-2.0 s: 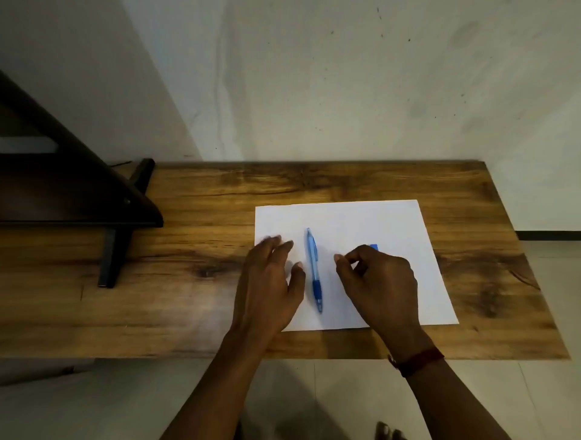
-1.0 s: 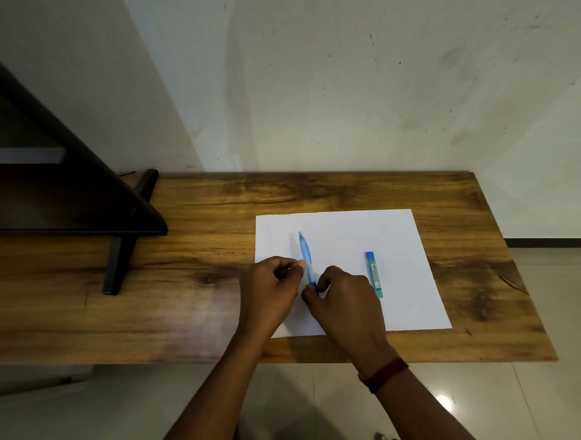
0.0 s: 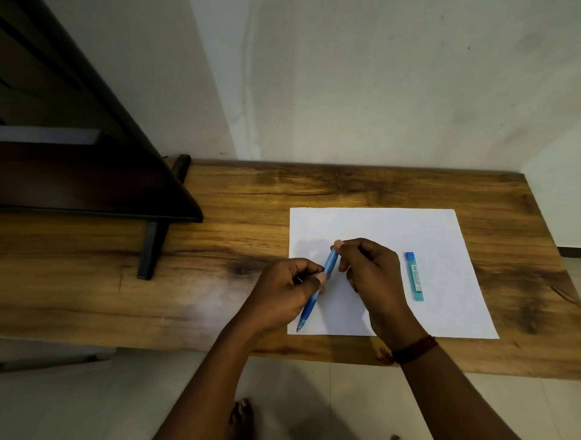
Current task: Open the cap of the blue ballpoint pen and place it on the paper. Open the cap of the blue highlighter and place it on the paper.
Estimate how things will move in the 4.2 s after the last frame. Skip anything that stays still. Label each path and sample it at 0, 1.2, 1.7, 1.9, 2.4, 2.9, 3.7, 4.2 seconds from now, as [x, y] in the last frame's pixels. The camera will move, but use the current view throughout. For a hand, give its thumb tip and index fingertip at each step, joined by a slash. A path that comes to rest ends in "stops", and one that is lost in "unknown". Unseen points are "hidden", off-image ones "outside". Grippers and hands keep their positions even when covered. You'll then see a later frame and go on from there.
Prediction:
blue mechanical pencil (pen): [320, 284] [270, 263] [301, 272] [304, 271] [294, 271] [282, 262] [318, 267] [354, 273]
small translucent blue pen cap: [338, 245] [321, 246] stops
tiny pencil eraser plug: hidden [281, 225] [324, 238] [327, 238] [338, 236] hidden hidden [322, 273]
left hand: [323, 271]/[331, 277] [274, 250]/[282, 251] [304, 262]/[312, 266] [306, 263]/[316, 267] [296, 260]/[306, 261] [287, 248]/[293, 255] [320, 251]/[320, 251] [296, 223]/[307, 241]
right hand: [340, 239]/[332, 250] [314, 242]/[325, 249] [330, 233]/[328, 234] [331, 233]/[328, 237] [346, 230]/[339, 235] [318, 267]/[325, 269] [328, 271]/[336, 281] [346, 288]/[361, 298]

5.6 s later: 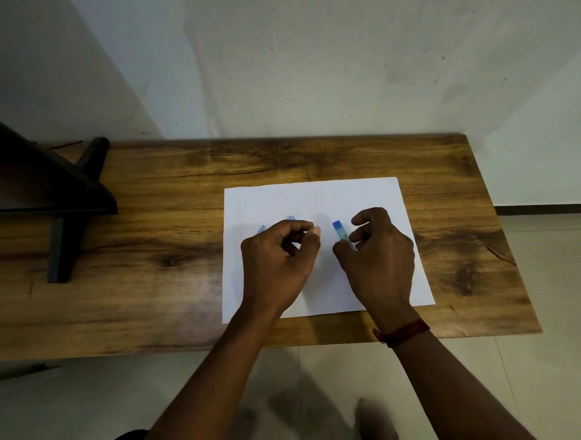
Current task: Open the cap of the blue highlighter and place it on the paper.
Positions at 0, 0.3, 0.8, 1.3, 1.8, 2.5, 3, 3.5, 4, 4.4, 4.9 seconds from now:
teal lead refill case: [346, 239] [322, 230] [306, 234] [309, 230] [319, 233] [306, 243] [318, 232] [313, 209] [285, 208] [272, 204] [270, 203]
blue refill case cap: [337, 225] [316, 216] [300, 206] [315, 223] [363, 195] [359, 236] hidden hidden hidden hidden hidden
left hand: [314, 226]/[310, 223] [314, 222]/[311, 216] [303, 215]/[303, 210] [311, 230]/[312, 218] [316, 235]/[317, 225] [311, 227]/[309, 220] [315, 235]/[314, 222] [307, 212]/[298, 185] [280, 202]/[274, 189] [268, 200]/[261, 189] [266, 199]/[258, 189]
right hand: [335, 237]/[355, 219] [316, 230]/[337, 215] [319, 219]/[322, 207] [323, 218]/[318, 216] [367, 197]/[359, 199] [361, 238]/[361, 224] [328, 223]/[325, 216] [320, 229]/[309, 219] [309, 244]/[304, 227] [309, 237]/[312, 228] [310, 238]/[311, 228]

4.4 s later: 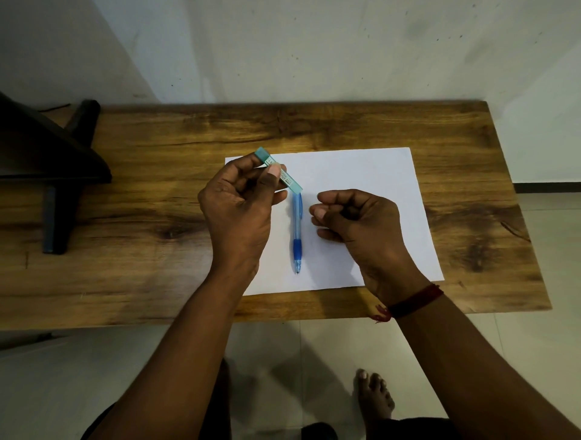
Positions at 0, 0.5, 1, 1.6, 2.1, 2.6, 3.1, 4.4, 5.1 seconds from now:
teal lead refill case: [279, 171] [277, 170] [275, 168] [278, 169] [276, 170] [272, 172] [271, 175] [322, 194] [318, 197]
left hand: [274, 168]/[266, 155] [272, 167]/[263, 155] [269, 166]/[261, 153] [273, 167]/[264, 155] [271, 168]/[262, 156] [263, 168]/[258, 164] [266, 173]/[260, 169] [316, 208]/[296, 200] [308, 209]/[299, 198]
right hand: [317, 209]/[320, 198] [317, 210]/[319, 200] [321, 207]/[322, 199] [324, 211]/[320, 204] [323, 203]/[323, 198] [324, 203]/[329, 194] [322, 202]/[327, 193] [372, 197]/[371, 192] [344, 182]/[333, 178]

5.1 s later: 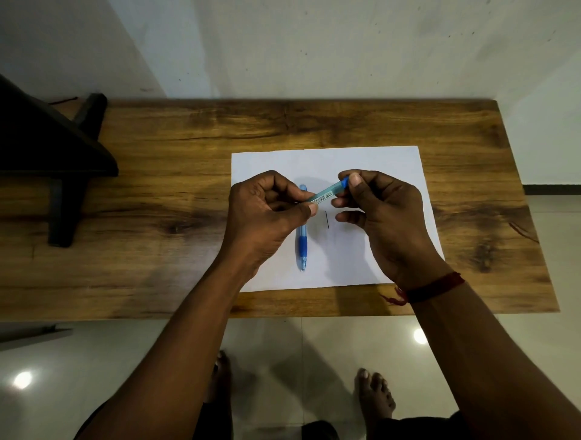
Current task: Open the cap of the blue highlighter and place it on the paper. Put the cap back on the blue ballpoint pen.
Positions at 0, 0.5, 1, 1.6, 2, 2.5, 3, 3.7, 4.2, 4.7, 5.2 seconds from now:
teal lead refill case: [324, 194] [321, 198] [343, 203] [368, 226] [370, 218] stops
blue refill case cap: [345, 182] [340, 188] [355, 170] [363, 193] stops
thin pencil lead: [327, 220] [327, 220] [327, 220] [327, 220] [327, 220] [327, 220] [327, 220] [327, 220] [341, 204] [359, 183] hidden
left hand: [314, 206]/[305, 195] [316, 208]/[306, 198] [335, 202]/[314, 198] [286, 203]/[277, 213] [311, 213]/[295, 229] [315, 218]/[299, 231] [313, 219]/[299, 232] [314, 220]/[300, 231] [312, 221]/[300, 233] [314, 235]/[305, 232] [316, 233]/[307, 230]
right hand: [351, 179]/[340, 175] [345, 184]/[338, 179] [346, 187]/[360, 158] [365, 207]/[368, 191] [343, 209]/[353, 192] [326, 228]/[329, 207] [325, 226]/[329, 209] [327, 226]/[331, 209] [331, 221]/[335, 213] [371, 173]/[374, 176] [368, 174]/[370, 166]

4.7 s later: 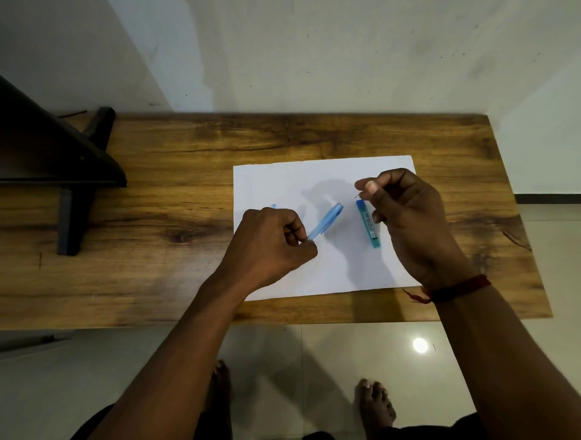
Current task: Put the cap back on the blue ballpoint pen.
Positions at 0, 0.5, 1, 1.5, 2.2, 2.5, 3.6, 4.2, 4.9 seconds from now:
blue mechanical pencil (pen): [310, 238] [312, 237] [313, 237] [314, 235] [312, 219] [284, 194] [250, 196] [267, 216] [280, 229]
tiny pencil eraser plug: hidden hidden hidden hidden hidden hidden [269, 239] [306, 189] [310, 193]
left hand: [314, 243]/[306, 241] [317, 242]/[308, 239] [318, 242]/[310, 239] [317, 241]/[310, 238] [316, 224]/[306, 223] [284, 200]/[279, 200] [254, 204]/[249, 205] [271, 227]/[265, 225] [280, 239]/[276, 233]
right hand: [369, 185]/[371, 188] [366, 186]/[367, 178] [358, 191]/[357, 182] [353, 194]/[353, 182] [366, 166]/[335, 168] [326, 181]/[320, 174] [268, 233]/[269, 224] [313, 189]/[308, 185] [317, 193]/[309, 187]

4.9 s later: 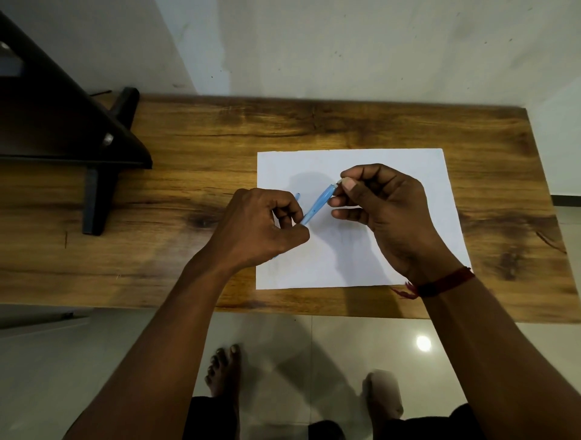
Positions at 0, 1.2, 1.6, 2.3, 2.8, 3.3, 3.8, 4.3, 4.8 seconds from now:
blue mechanical pencil (pen): [306, 219] [299, 229] [299, 228] [271, 207] [275, 210] [285, 208] [316, 220] [325, 223] [337, 216]
small translucent blue pen cap: [298, 196] [298, 196] [298, 196] hidden hidden [328, 179] [353, 191] [362, 196] [377, 195]
tiny pencil eraser plug: [340, 182] [333, 202] [336, 201] [298, 174] [302, 179] [311, 177] hidden hidden hidden
left hand: [305, 229]/[302, 222] [297, 241]/[293, 236] [296, 237]/[294, 233] [269, 217]/[268, 216] [273, 220]/[272, 218] [283, 219]/[281, 216] [312, 231]/[313, 226] [320, 234]/[320, 228] [334, 221]/[335, 215]
right hand: [348, 183]/[340, 176] [352, 204]/[338, 200] [347, 199]/[336, 197] [297, 194]/[310, 185] [293, 199]/[306, 187] [330, 176]/[334, 169] [365, 192]/[362, 182] [371, 198]/[368, 187] [389, 198]/[385, 188]

